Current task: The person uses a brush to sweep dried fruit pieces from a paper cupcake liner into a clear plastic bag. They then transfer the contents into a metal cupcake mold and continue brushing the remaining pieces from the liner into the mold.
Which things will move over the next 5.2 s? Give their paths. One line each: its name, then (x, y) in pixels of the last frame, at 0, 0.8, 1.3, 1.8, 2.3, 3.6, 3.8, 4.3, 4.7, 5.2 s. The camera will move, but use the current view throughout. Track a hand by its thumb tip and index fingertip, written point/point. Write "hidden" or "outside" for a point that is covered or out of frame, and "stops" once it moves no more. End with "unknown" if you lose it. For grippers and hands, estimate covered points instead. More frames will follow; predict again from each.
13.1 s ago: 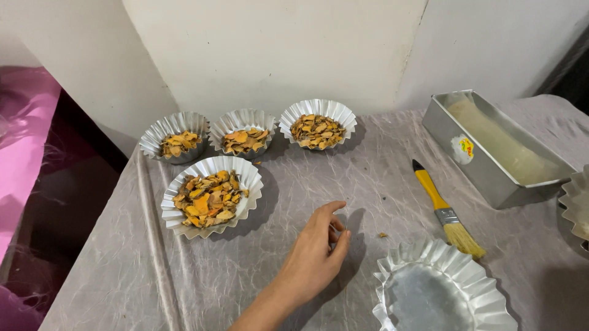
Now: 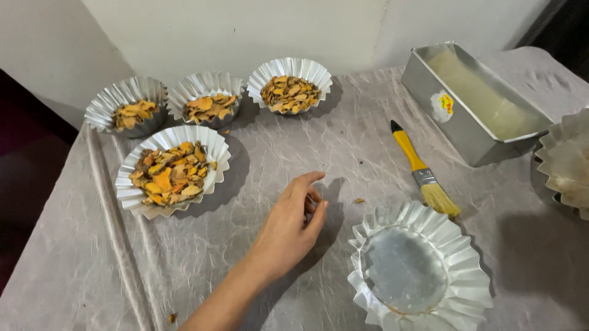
fluted metal mold full of dried slices: (173, 171) (173, 171) (173, 171) (173, 174) (203, 184) (300, 155) stops
large fluted metal mold: (416, 269) (416, 269) (414, 259) (398, 250) (362, 250) (333, 251) stops
yellow-handled brush: (421, 171) (421, 171) (421, 171) (421, 171) (421, 171) (399, 198) (383, 174) (382, 177) (402, 161) (398, 160)
large orange dried slice: hidden hidden hidden hidden hidden (295, 161) (284, 159) (294, 167) (298, 169) (303, 171)
left hand: (324, 205)/(324, 176) (324, 205)/(325, 178) (132, 158)/(114, 142) (126, 182)/(105, 172) (162, 195)/(154, 171) (287, 161)/(290, 154) (280, 163)/(284, 158) (286, 172)/(289, 166) (289, 169)/(294, 164) (295, 177)/(298, 173)

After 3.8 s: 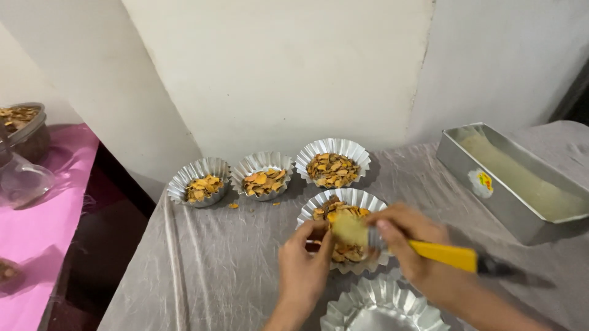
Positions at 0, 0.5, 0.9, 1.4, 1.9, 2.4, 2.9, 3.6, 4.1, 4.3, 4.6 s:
yellow-handled brush: (428, 251) (428, 252) (445, 239) (441, 236) (493, 215) (437, 236) (431, 241) (439, 244) (487, 215) (482, 220) (463, 222)
large orange dried slice: (333, 230) (342, 237) (346, 239) (351, 242) outside stops
yellow-orange dried slice: hidden hidden hidden hidden hidden (349, 236) (346, 231) (354, 241) outside hidden hidden
left hand: (330, 233)/(333, 229) (335, 242)/(337, 236) (337, 240)/(342, 234) (345, 247)/(347, 244) (347, 241)/(349, 243) (347, 245)/(347, 238) (343, 240)/(342, 236) (347, 244)/(352, 237) (366, 269)/(373, 266) (361, 254)/(361, 252) (350, 252)/(349, 251)
right hand: (381, 227)/(367, 230) (388, 234)/(369, 242) (414, 216)/(390, 219) (413, 221)/(389, 235) (464, 191)/(436, 213) (403, 229)/(387, 220) (414, 224)/(390, 231) (431, 215)/(399, 241) (475, 181)/(451, 212) (468, 186)/(441, 220) (446, 191)/(418, 222)

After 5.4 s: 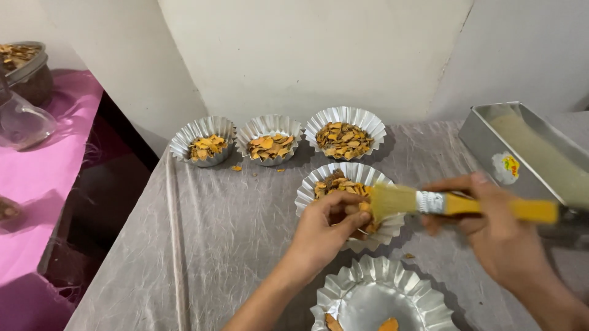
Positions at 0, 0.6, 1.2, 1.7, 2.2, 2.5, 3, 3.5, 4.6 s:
yellow-handled brush: (469, 205) (452, 228) (498, 196) (470, 212) (461, 222) (464, 217) (480, 210) (467, 214) (481, 203)
small narrow orange dried slice: (364, 208) (357, 204) (373, 297) stops
long brownish dried slice: hidden hidden hidden hidden (361, 216) (361, 211) (349, 321) stops
orange dried slice: hidden hidden hidden hidden hidden hidden hidden (348, 226) (366, 242)
left hand: (365, 217)/(367, 202) (359, 209)/(359, 203) (372, 236)/(383, 233) (345, 220)/(350, 216) (361, 212)/(360, 201) (358, 212)/(362, 193) (341, 230)/(343, 224) (321, 233)/(335, 224) (345, 241)/(361, 246)
right hand: (466, 186)/(422, 202) (461, 188)/(411, 219) (515, 155)/(449, 186) (468, 176)/(419, 207) (456, 188)/(413, 214) (461, 185)/(411, 209) (484, 174)/(425, 193) (465, 180)/(412, 201) (467, 178)/(430, 189)

